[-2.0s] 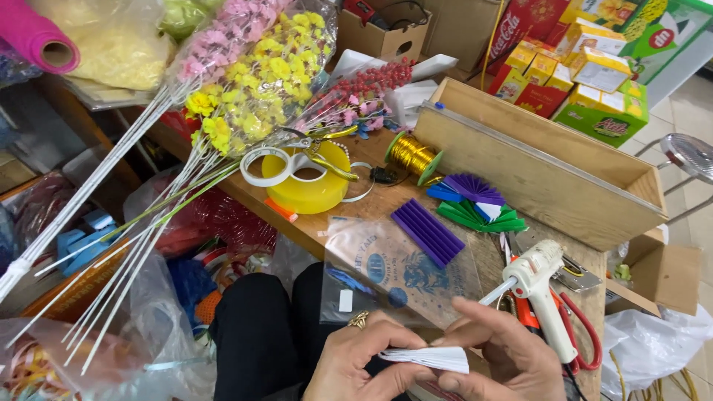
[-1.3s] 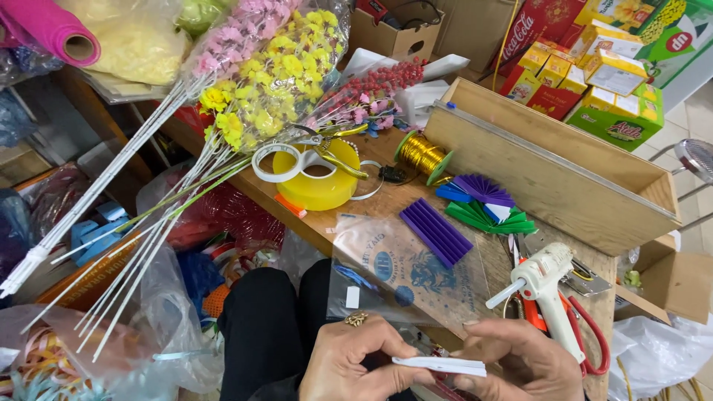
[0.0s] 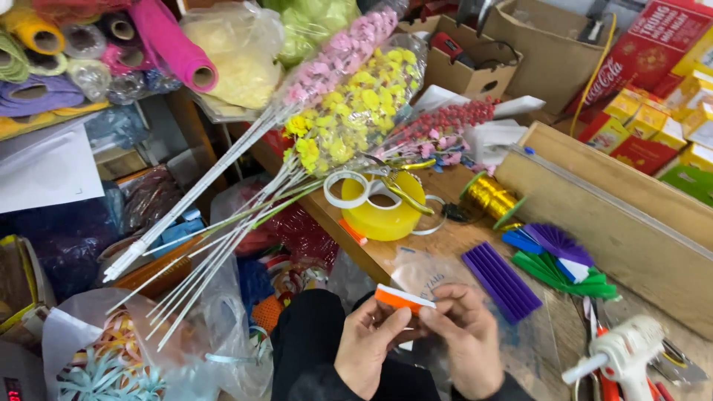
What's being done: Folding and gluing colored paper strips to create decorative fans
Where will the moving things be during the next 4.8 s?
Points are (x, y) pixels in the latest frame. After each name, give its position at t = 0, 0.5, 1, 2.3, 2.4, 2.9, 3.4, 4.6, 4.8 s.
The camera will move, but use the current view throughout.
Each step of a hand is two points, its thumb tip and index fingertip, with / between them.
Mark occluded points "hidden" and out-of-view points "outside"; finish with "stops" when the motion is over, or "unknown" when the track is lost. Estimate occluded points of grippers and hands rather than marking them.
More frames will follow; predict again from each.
orange and white pleated paper: (403, 300) (355, 259) (348, 227) (352, 227) (352, 227) (352, 228) (351, 230) (360, 235) (360, 235)
purple pleated paper fan: (501, 282) (501, 282) (501, 282) (501, 282) (501, 282) (501, 282) (501, 282) (486, 263) (481, 259)
left hand: (404, 310)/(403, 306) (356, 263)/(360, 270) (355, 232)/(356, 231) (353, 225)/(351, 228) (353, 226)/(351, 228) (356, 232)/(352, 235) (357, 235)/(354, 235) (364, 284)/(365, 286) (372, 287)/(371, 286)
right hand: (424, 314)/(436, 296) (370, 270)/(380, 262) (376, 238)/(379, 212) (379, 228)/(378, 195) (378, 231)/(376, 198) (381, 235)/(378, 201) (374, 241)/(375, 207) (484, 285)/(509, 260) (487, 283)/(496, 257)

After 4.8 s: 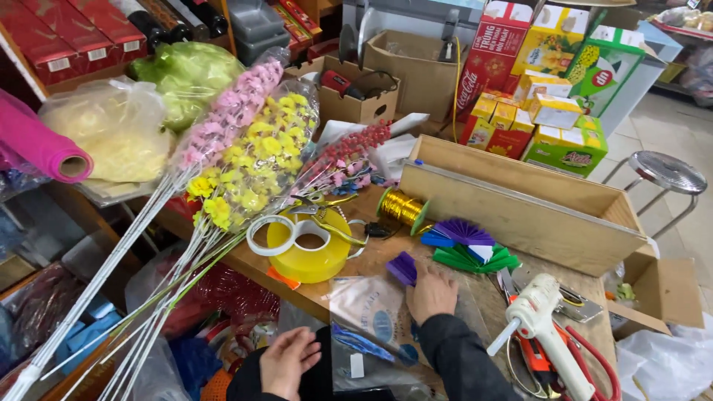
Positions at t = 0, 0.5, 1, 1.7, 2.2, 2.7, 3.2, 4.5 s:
purple pleated paper fan: (403, 268) (414, 273) (359, 338) (382, 380) (366, 360) (366, 371) (355, 376) (403, 343)
left hand: (310, 329)/(310, 328) (356, 341)/(357, 339) (356, 330)/(354, 331) (367, 372)/(374, 358) (368, 359)/(367, 348) (368, 368)/(365, 361) (355, 370)/(351, 365) (381, 369)/(373, 341)
right hand: (416, 289)/(417, 262) (411, 289)/(440, 265) (365, 339)/(363, 330) (381, 359)/(373, 353) (373, 359)/(368, 354) (373, 364)/(370, 360) outside/(368, 325) (429, 367)/(422, 297)

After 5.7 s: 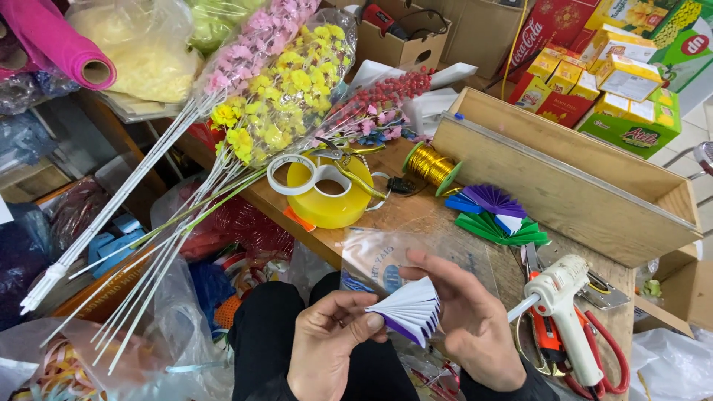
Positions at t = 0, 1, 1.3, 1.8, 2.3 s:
purple pleated paper fan: (408, 310) (390, 333) (385, 331) (385, 334) (416, 325)
left hand: (380, 317)/(377, 300) (389, 358)/(384, 290) (388, 339)/(386, 321) (374, 342)/(372, 325) (374, 327)/(384, 312)
right hand: (444, 343)/(427, 266) (411, 346)/(427, 293) (405, 341)/(417, 291) (403, 341)/(414, 283) (435, 346)/(446, 285)

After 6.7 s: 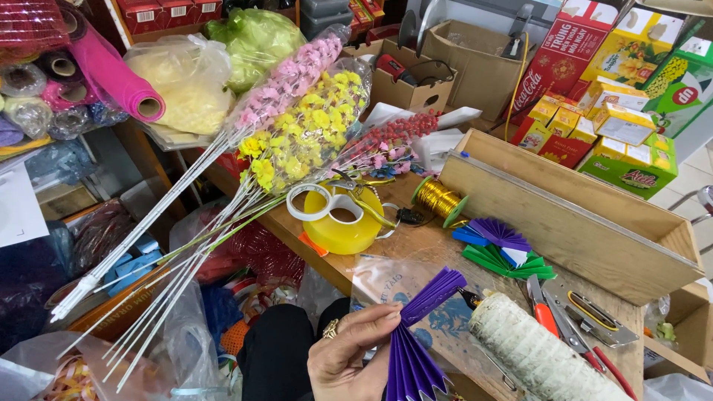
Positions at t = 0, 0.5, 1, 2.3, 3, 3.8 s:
purple pleated paper fan: (414, 340) (398, 310) hidden (478, 355) (458, 365) (456, 381)
white hot glue gun: hidden (591, 329) (568, 323) (557, 319) stops
left hand: (412, 334)/(400, 317) (393, 330)/(383, 307) unknown

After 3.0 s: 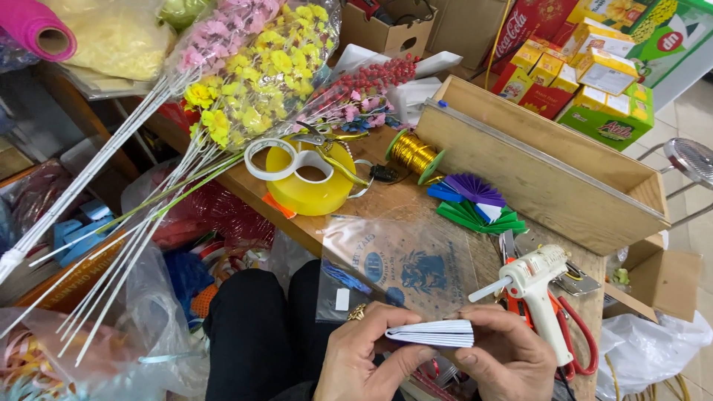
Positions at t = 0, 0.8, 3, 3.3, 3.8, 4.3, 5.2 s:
purple pleated paper fan: (432, 334) (430, 351) hidden hidden hidden (367, 353) outside
white hot glue gun: (535, 284) (535, 284) (681, 302) (646, 291) (618, 294) (606, 292) (606, 292)
left hand: (433, 348)/(423, 320) (409, 354)/(402, 349) unknown
right hand: (460, 355)/(468, 314) (445, 369)/(461, 316) (665, 348)/(633, 339) (658, 328)/(627, 315) (619, 318)/(605, 333) (417, 389)/(420, 329) outside/(414, 384)

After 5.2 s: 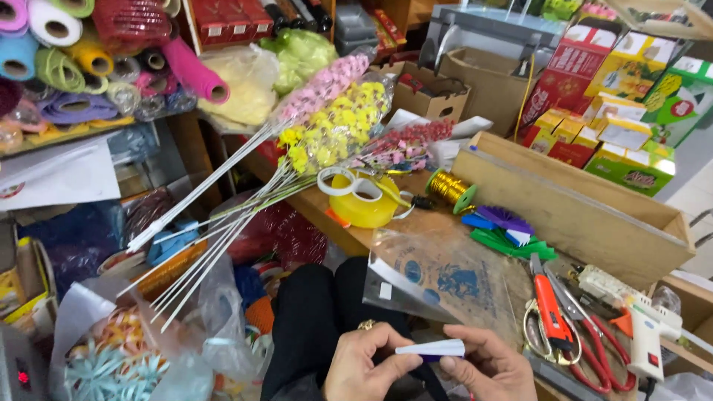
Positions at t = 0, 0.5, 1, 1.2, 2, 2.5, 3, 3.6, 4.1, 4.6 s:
purple pleated paper fan: (431, 350) (398, 315) (386, 286) (383, 282) (457, 229) stops
left hand: (418, 353)/(413, 352) (398, 323)/(399, 302) (373, 292)/(375, 283) (369, 295)/(373, 287) (362, 284)/(365, 285) (345, 277)/(348, 279) (334, 253)/(336, 254) (321, 201)/(325, 212) (329, 205)/(329, 211) (344, 213)/(343, 213)
right hand: (443, 362)/(447, 330) (407, 321)/(410, 286) (412, 284)/(412, 268) (414, 286)/(415, 265) (469, 241)/(475, 237) (487, 252)/(500, 237) (361, 224)/(364, 197) (357, 218)/(361, 186) (361, 213)/(367, 186) (365, 218)/(368, 190)

